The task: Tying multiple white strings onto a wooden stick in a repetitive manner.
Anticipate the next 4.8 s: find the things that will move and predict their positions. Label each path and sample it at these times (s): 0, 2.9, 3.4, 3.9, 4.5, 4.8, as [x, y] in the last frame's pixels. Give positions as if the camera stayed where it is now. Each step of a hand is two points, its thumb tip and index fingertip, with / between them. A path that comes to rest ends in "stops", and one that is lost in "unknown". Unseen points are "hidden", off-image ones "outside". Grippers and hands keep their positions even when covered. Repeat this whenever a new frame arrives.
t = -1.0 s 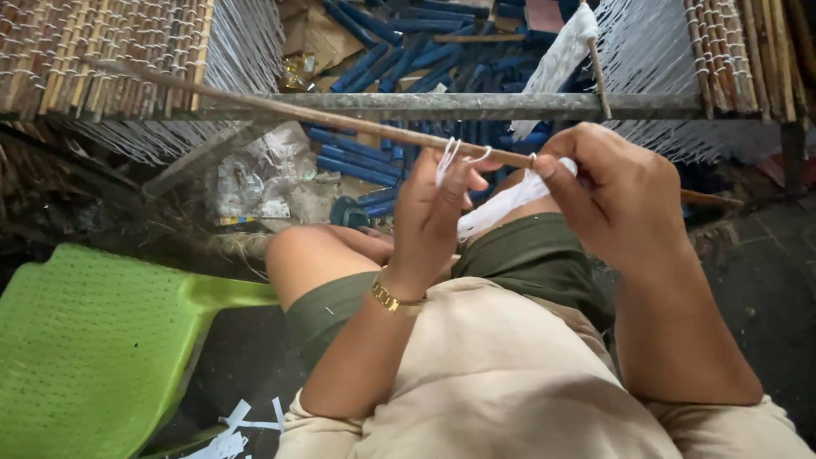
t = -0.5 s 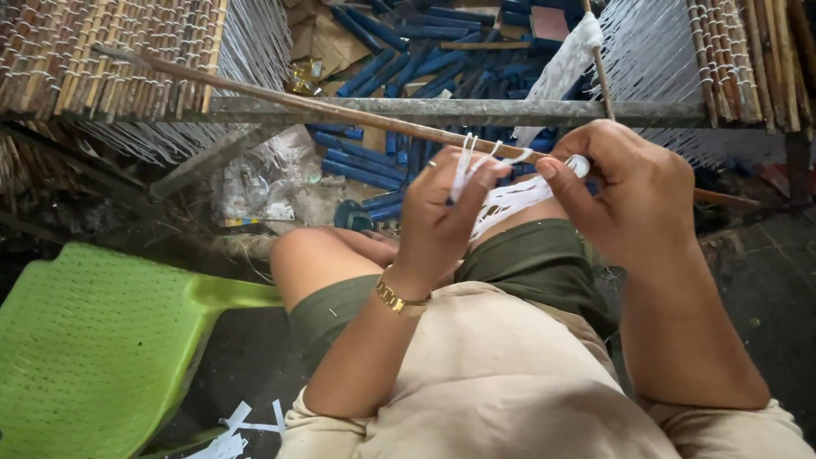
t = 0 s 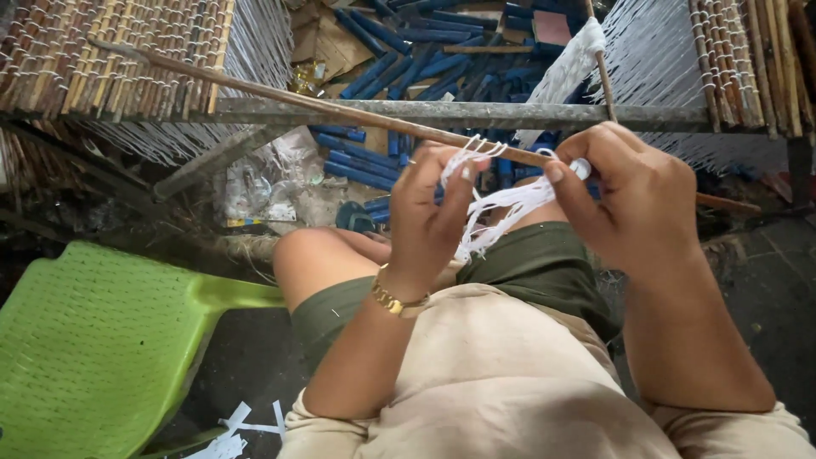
long thin wooden stick: [423, 131] hidden hidden [512, 60] [486, 88] [441, 94]
bundle of white strings: [516, 200] hidden hidden [614, 170] [589, 176] [564, 179]
left hand: [478, 167]/[485, 167] [446, 102]/[451, 47] [442, 120]/[440, 91] [446, 198]/[471, 178] [420, 116]/[418, 63] [501, 158]/[523, 157]

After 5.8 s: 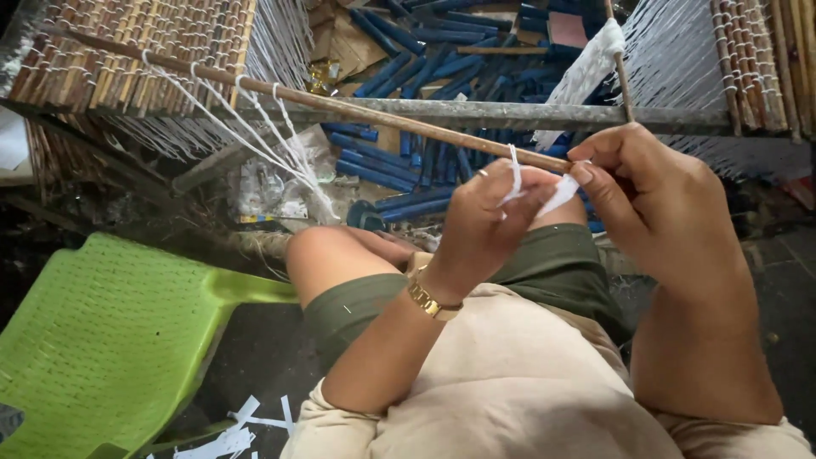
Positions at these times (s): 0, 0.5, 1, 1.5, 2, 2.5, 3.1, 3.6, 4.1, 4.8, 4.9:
long thin wooden stick: [321, 102] [311, 114] [310, 98] [304, 96] [311, 99] [291, 85] [377, 95] hidden hidden [402, 76] [374, 91]
bundle of white strings: [558, 195] [537, 199] [533, 203] [527, 199] [526, 197] [532, 198] [543, 182] hidden hidden [578, 186] [557, 184]
left hand: [547, 189]/[553, 184] [517, 172]/[524, 178] [465, 152]/[478, 156] [492, 159]/[514, 165] [431, 146]/[433, 146] [466, 142]/[489, 167] [331, 134]/[345, 120] [368, 191]/[388, 210] [473, 119]/[475, 66] [472, 139]/[463, 97] [512, 160]/[530, 156]
right hand: [583, 171]/[581, 157] [577, 173]/[574, 156] [562, 170]/[584, 171] [560, 162]/[580, 166] [578, 157]/[590, 157] [576, 154]/[589, 155] [594, 145]/[607, 149] unknown

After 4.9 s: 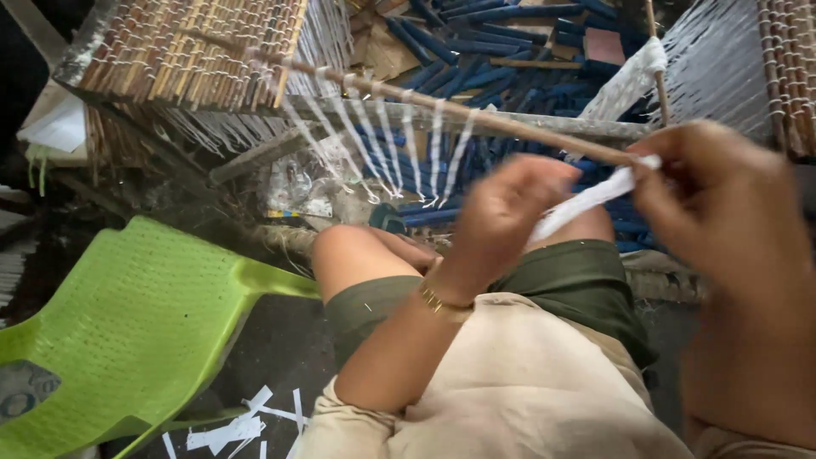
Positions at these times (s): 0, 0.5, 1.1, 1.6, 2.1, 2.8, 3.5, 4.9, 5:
long thin wooden stick: [414, 98] [330, 123] [325, 74] [332, 81] [322, 81] [318, 83] [309, 90] [508, 7] [494, 13]
bundle of white strings: [589, 199] [580, 196] [579, 203] [576, 206] [575, 209] [570, 216] [550, 215] [647, 174] [644, 176]
left hand: [546, 172]/[565, 169] [568, 200]/[563, 218] [557, 192]/[571, 192] [582, 211]/[579, 192] [555, 193]/[554, 179] [570, 194]/[565, 193] [472, 160]/[489, 168] [409, 195]/[424, 216] [417, 202]/[429, 214]
right hand: [640, 166]/[635, 156] [613, 181]/[607, 175] [621, 175]/[604, 165] [614, 181]/[597, 169] [622, 181]/[604, 166] [591, 189]/[599, 173] [604, 188]/[590, 160] [729, 87]/[714, 87] unknown

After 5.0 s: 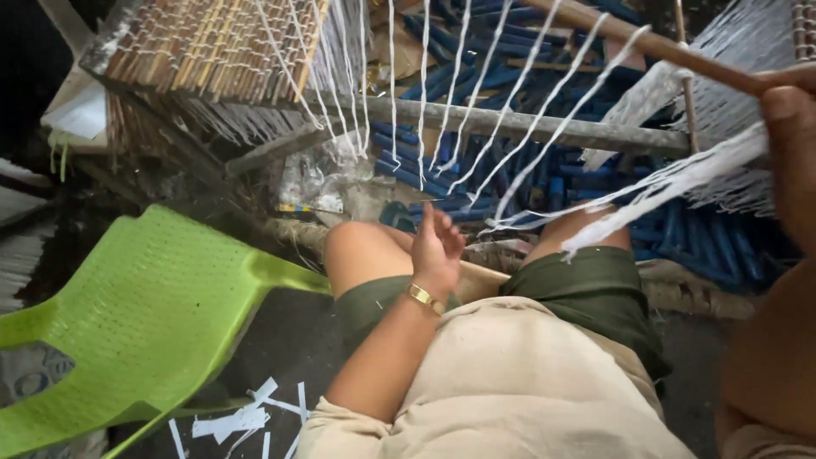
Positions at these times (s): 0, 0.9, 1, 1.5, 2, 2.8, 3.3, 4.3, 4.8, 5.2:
long thin wooden stick: [523, 14] [361, 74] [368, 68] [380, 57] [323, 127] [337, 105] [346, 92] [328, 46] [391, 2] outside
bundle of white strings: [670, 186] [622, 209] [598, 215] [595, 202] [583, 217] [583, 275] stops
left hand: [432, 203]/[443, 215] [617, 191]/[621, 186] [593, 176]/[600, 177] [583, 174]/[596, 172] [469, 151]/[479, 146] [531, 170]/[545, 164] [524, 172]/[546, 180] [533, 165]/[553, 197] [470, 233]/[482, 253] [461, 249]/[468, 256]

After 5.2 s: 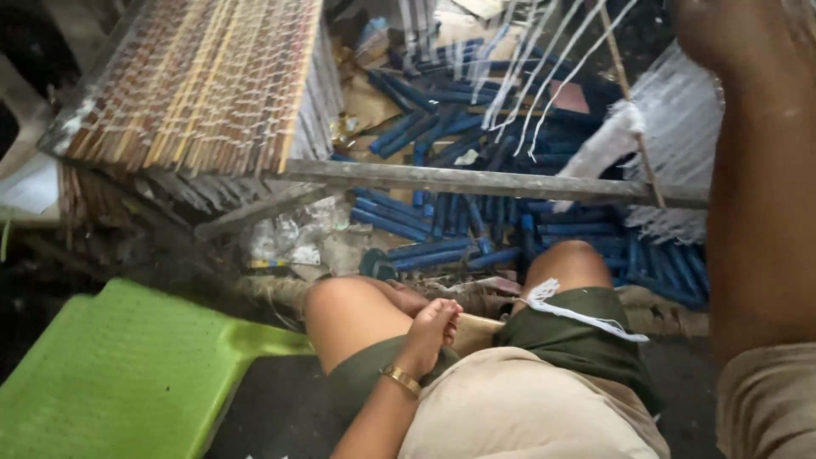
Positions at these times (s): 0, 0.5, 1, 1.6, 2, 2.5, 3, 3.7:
long thin wooden stick: [397, 67] [409, 48] [310, 80] [317, 88] [317, 88] [317, 88] [317, 88] hidden
bundle of white strings: [576, 317] [576, 317] [576, 317] [576, 317] [591, 326] [640, 298] [640, 298] [621, 311]
left hand: [453, 305]/[461, 312] [450, 307]/[454, 315] [448, 306]/[454, 313] [470, 316]/[474, 320] [598, 343]/[587, 316] [622, 342]/[626, 316] [505, 290]/[507, 288] [550, 322]/[552, 313]

